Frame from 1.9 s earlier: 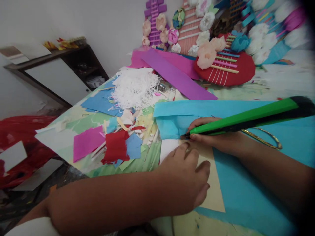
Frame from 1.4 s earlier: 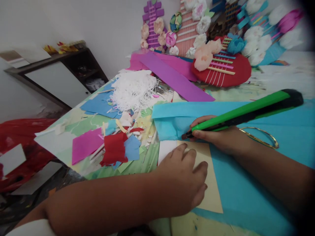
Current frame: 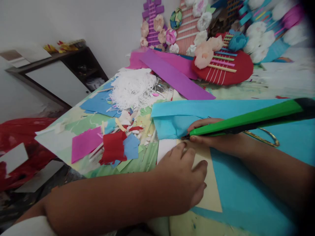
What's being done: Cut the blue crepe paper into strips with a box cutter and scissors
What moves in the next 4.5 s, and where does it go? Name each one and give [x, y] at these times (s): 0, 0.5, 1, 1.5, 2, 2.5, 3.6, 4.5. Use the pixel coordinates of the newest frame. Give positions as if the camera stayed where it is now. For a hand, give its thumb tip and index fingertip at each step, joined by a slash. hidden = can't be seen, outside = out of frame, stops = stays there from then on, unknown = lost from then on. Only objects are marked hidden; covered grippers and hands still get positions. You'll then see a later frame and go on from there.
green and black box cutter: [242, 121] [247, 117] [248, 120] [248, 116] [249, 114] [250, 115] [252, 115] [254, 110]
right hand: [190, 137]/[186, 133] [195, 136]/[191, 130] [193, 136]/[190, 132] [194, 137]/[191, 132] [198, 136]/[194, 130] [198, 137]/[193, 131] [200, 137]/[197, 132] [205, 134]/[201, 129]

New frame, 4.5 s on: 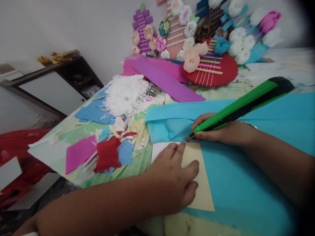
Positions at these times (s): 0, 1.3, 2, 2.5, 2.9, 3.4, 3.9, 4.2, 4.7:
green and black box cutter: [235, 110] [237, 108] [238, 106] [240, 106] [239, 109] [241, 106] [244, 106] [247, 104] [244, 109]
left hand: [195, 185]/[197, 164] [195, 184]/[197, 163] [194, 184]/[197, 163] [195, 184]/[197, 164] [194, 184]/[197, 164] [195, 184]/[198, 163] [196, 184]/[198, 164] [196, 185]/[198, 165] [195, 187]/[201, 159]
right hand: [194, 135]/[191, 130] [194, 136]/[193, 131] [198, 134]/[196, 129] [196, 136]/[195, 131] [196, 138]/[194, 132] [197, 138]/[195, 132] [199, 137]/[196, 131] stops

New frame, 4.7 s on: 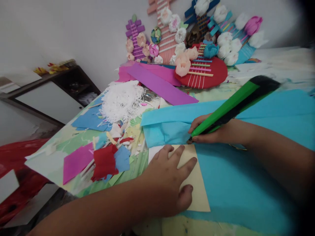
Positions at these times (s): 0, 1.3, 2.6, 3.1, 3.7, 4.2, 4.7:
green and black box cutter: [230, 110] [271, 75] [253, 120] [246, 124] [248, 117] [243, 114] [236, 111]
right hand: [193, 141]/[190, 135] [202, 121]/[201, 118] [202, 133]/[207, 139] [195, 136]/[207, 141] [197, 133]/[207, 140] [197, 132]/[206, 140] [195, 134]/[206, 140]

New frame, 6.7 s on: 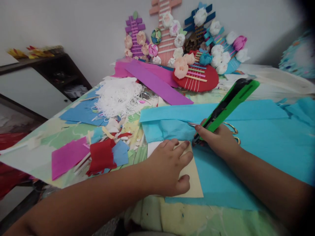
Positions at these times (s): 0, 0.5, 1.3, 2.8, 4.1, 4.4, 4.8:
green and black box cutter: [223, 109] [220, 109] [238, 116] [236, 119] [241, 115] [235, 116] [235, 116]
right hand: [194, 125]/[201, 136] [191, 129]/[198, 137] [194, 134]/[202, 139] [193, 137]/[200, 142] [196, 136]/[205, 143] stops

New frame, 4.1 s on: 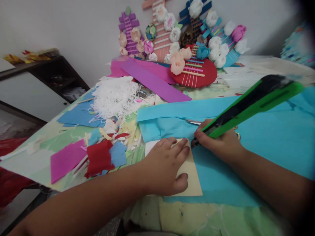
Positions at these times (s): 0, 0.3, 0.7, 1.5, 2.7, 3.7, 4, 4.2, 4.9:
green and black box cutter: [239, 109] [232, 110] [232, 110] [227, 112] [221, 107] [229, 110] [240, 107] [234, 108] [242, 118]
right hand: [193, 133]/[202, 140] [192, 133]/[201, 139] [192, 132]/[201, 139] [189, 137]/[200, 142] [191, 132]/[198, 138] [188, 135]/[198, 138] [195, 132]/[206, 140] [192, 137]/[205, 143] [193, 141]/[203, 146]

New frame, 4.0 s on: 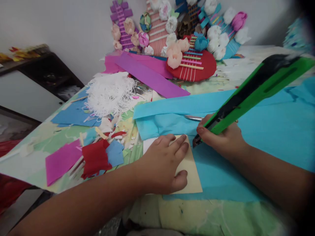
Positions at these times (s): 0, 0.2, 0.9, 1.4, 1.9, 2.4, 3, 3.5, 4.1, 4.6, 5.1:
green and black box cutter: [242, 100] [236, 101] [244, 112] [240, 115] [241, 111] [238, 112] [240, 113] [238, 111] [238, 111] [236, 117] [236, 112]
right hand: [194, 128]/[206, 136] [192, 133]/[205, 139] [192, 138]/[203, 142] [189, 141]/[201, 143] [193, 138]/[208, 143] [193, 139]/[205, 142] [191, 138]/[204, 143] [193, 138]/[207, 143] [195, 139]/[208, 144] [190, 144]/[203, 146] [194, 142]/[207, 146]

